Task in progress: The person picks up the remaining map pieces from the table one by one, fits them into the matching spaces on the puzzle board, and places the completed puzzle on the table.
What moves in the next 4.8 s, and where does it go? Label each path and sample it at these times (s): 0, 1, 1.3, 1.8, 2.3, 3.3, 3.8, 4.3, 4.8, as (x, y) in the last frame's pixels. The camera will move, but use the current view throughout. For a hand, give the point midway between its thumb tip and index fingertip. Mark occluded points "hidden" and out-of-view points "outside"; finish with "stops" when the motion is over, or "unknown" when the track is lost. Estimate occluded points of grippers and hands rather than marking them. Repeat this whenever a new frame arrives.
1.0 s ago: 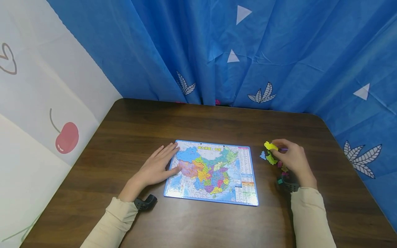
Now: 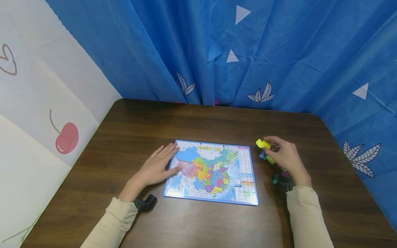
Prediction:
large yellow map puzzle piece: (263, 144) (259, 152) (260, 153) (258, 150) (256, 150) (253, 153) (247, 150) (243, 149) (238, 150)
right hand: (266, 145) (258, 152) (258, 152) (255, 148) (253, 152) (250, 155) (246, 153) (242, 151) (237, 153)

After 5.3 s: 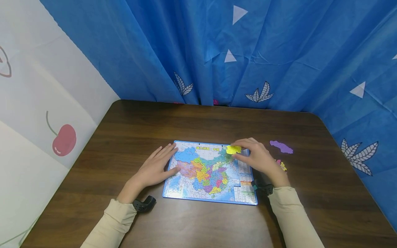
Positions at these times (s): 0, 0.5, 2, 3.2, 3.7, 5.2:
large yellow map puzzle piece: (234, 149) (231, 151) (219, 155) (204, 159) (200, 161) (195, 165)
right hand: (232, 152) (229, 154) (214, 158) (200, 163) (196, 165) (191, 169)

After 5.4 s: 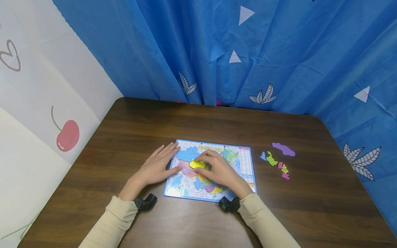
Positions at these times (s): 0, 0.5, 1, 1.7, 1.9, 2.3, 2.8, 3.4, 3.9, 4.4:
right hand: (194, 168) (194, 170) (197, 169) (200, 168) (200, 169) (200, 171) (203, 170) (209, 166) (211, 164) (212, 162)

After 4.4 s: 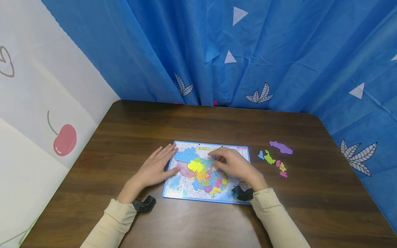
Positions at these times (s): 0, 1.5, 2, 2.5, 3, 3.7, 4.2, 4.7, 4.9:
right hand: (210, 162) (229, 150) (237, 147) (245, 145) (250, 142) (260, 138) (266, 137) (271, 136) (273, 137)

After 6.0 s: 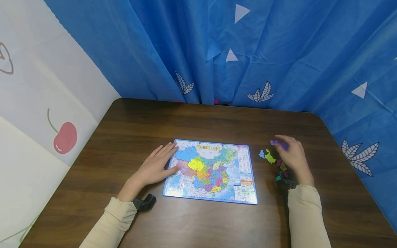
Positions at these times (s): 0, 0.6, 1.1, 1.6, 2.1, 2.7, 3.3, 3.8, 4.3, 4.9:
large purple map puzzle piece: (281, 145) (281, 146) (279, 145) (279, 144) (277, 144) (274, 144) (273, 145) (270, 145) (269, 149) (269, 151)
right hand: (278, 140) (278, 144) (278, 145) (278, 145) (279, 143) (279, 143) (280, 143) (274, 142) (273, 145) (272, 146)

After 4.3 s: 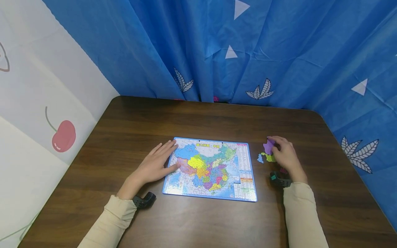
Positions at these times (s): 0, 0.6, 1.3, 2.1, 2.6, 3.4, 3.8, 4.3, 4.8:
large purple map puzzle piece: (269, 147) (268, 149) (262, 144) (262, 144) (262, 144) (259, 142) (258, 140) (256, 139) (255, 136)
right hand: (272, 142) (272, 144) (268, 146) (267, 147) (268, 148) (265, 146) (264, 145) (263, 143) (263, 141)

